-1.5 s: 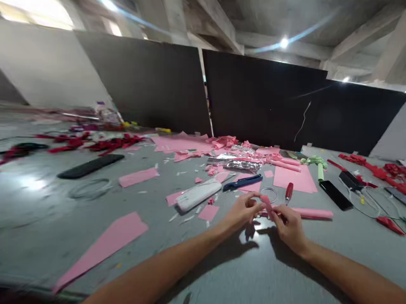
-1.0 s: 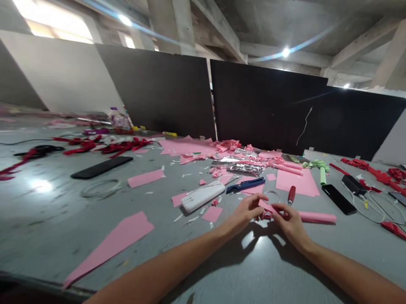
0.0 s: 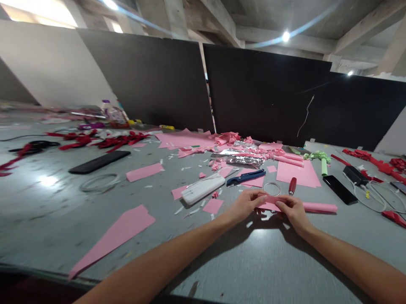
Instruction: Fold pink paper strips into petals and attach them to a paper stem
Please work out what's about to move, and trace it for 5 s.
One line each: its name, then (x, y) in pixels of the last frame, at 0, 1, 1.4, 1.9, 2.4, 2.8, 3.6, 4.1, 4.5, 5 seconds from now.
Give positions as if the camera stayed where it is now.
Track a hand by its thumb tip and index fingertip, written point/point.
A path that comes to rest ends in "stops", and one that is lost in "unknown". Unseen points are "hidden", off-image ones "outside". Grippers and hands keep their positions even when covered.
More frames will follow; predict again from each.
left hand: (269, 198)/(270, 202) (269, 199)/(271, 205) (270, 202)/(273, 206) (271, 202)/(273, 207) (271, 204)/(275, 208) (273, 205)/(275, 208) (273, 202)/(272, 209) (268, 203)/(261, 212) (272, 206)/(266, 215) (267, 203)/(262, 213)
right hand: (274, 203)/(272, 202) (273, 203)/(271, 202) (273, 203)/(271, 204) (274, 200)/(270, 207) (273, 203)/(271, 213) (272, 203)/(271, 212) (272, 203)/(269, 210) (271, 203)/(273, 215) stops

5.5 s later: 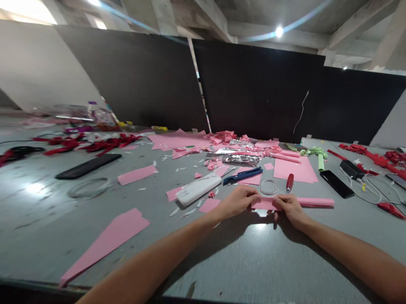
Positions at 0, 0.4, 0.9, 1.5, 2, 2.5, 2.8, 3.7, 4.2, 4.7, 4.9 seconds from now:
small pink paper strip: (266, 203) (268, 202) (269, 199) (268, 215) (264, 230) stops
left hand: (262, 197)/(258, 207) (263, 197)/(256, 207) (263, 199)/(263, 193) (258, 213)/(259, 216) (259, 238)/(258, 231) (257, 232)/(256, 238) (258, 233)/(259, 236) (254, 229)/(257, 234) (253, 231)/(256, 236) (254, 236)/(257, 236) (254, 236)/(257, 236)
right hand: (271, 198)/(271, 210) (273, 196)/(272, 205) (274, 194)/(272, 201) (275, 208)/(272, 202) (272, 235)/(266, 237) (277, 231)/(266, 231) (277, 232)/(270, 238) (276, 234)/(263, 232) (281, 234)/(265, 234) stops

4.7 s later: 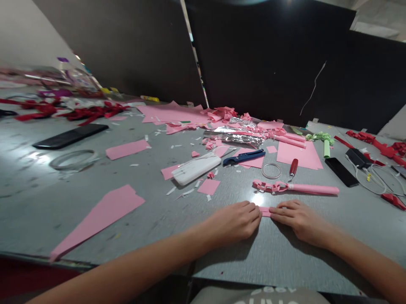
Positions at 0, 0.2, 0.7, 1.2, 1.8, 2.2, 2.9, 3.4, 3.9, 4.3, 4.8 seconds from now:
small pink paper strip: (265, 212) (266, 212) (268, 214) (269, 216) (274, 210) (272, 211) (274, 212) (275, 210) (272, 210) stops
left hand: (255, 220)/(258, 220) (255, 219)/(258, 219) (261, 214)/(261, 220) (277, 215)/(268, 226) (272, 211)/(268, 220) (275, 213)/(259, 225) (277, 212)/(262, 225) (274, 208)/(258, 223) (271, 210)/(254, 224) (273, 215)/(259, 227) (274, 214)/(257, 227)
right hand: (285, 218)/(267, 217) (284, 220)/(267, 217) (275, 217)/(273, 213) (272, 217)/(275, 226) (274, 214)/(277, 225) (274, 212)/(279, 224) (272, 214)/(277, 226) (272, 215)/(277, 226) (274, 212)/(278, 222) (270, 220)/(275, 231) (271, 216)/(273, 227)

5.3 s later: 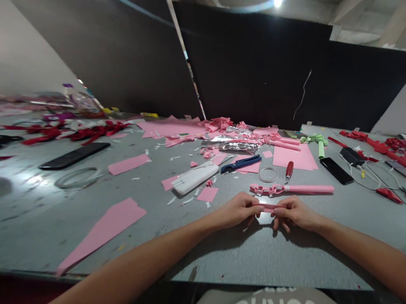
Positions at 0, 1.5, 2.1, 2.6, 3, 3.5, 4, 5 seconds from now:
small pink paper strip: (268, 208) (268, 213) (268, 215) (268, 216) (261, 219) (263, 218) stops
thin white tape roll: (268, 175) (268, 175) (268, 175) (268, 175) (268, 175) (268, 175) (268, 175) (255, 157)
left hand: (268, 208)/(253, 223) (267, 212)/(249, 220) (264, 214)/(256, 221) (259, 216)/(252, 217) (260, 221)/(251, 219) (256, 221)/(254, 227) (261, 201)/(261, 204) (245, 165)/(252, 160)
right hand: (271, 211)/(274, 223) (268, 211)/(275, 224) (272, 216)/(277, 222) (274, 216)/(271, 215) (276, 226)/(264, 226) (275, 228)/(263, 226) (279, 198)/(270, 199) (266, 166)/(262, 166)

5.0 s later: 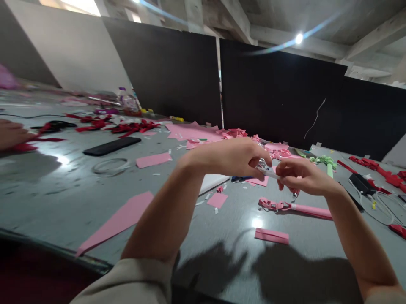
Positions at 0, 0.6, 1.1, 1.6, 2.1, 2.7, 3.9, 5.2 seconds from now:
thin white tape roll: (271, 171) (280, 182) (286, 178) (285, 178) (260, 189) (278, 191) (274, 229) (275, 228)
left hand: (264, 178)/(269, 174) (263, 186)/(267, 195) (271, 185)/(272, 193) (280, 190)/(280, 191) (286, 175)/(267, 182) (270, 169)/(269, 180) (280, 243)/(268, 236) (279, 238)/(265, 234)
right hand: (282, 182)/(279, 181) (297, 194)/(288, 200) (301, 190)/(292, 197) (302, 183)/(289, 188) (301, 176)/(292, 178) (294, 206)/(287, 197) (280, 245)/(282, 259) (282, 244)/(281, 256)

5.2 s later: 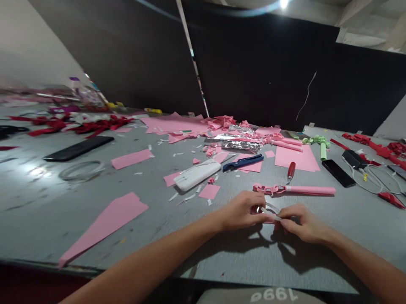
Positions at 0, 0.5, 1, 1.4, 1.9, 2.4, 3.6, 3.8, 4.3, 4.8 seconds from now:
thin white tape roll: (270, 210) (280, 200) (285, 199) (285, 200) (279, 208) (281, 204) (286, 198) (287, 195) (296, 182) (301, 184)
left hand: (274, 219)/(260, 217) (267, 197)/(271, 196) (273, 207)/(276, 211) (273, 206)/(279, 204) (273, 207)/(275, 211) (271, 206)/(274, 209) (274, 205)/(275, 204) (274, 205)/(275, 206) (255, 178)/(254, 170) (263, 193)/(262, 179)
right hand: (278, 223)/(278, 234) (275, 216)/(281, 229) (276, 214)/(279, 222) (276, 213)/(281, 221) (278, 213)/(281, 224) (279, 209)/(281, 219) (280, 211)/(279, 218) (280, 209)/(278, 215) (294, 193)/(291, 195) (303, 185)/(301, 185)

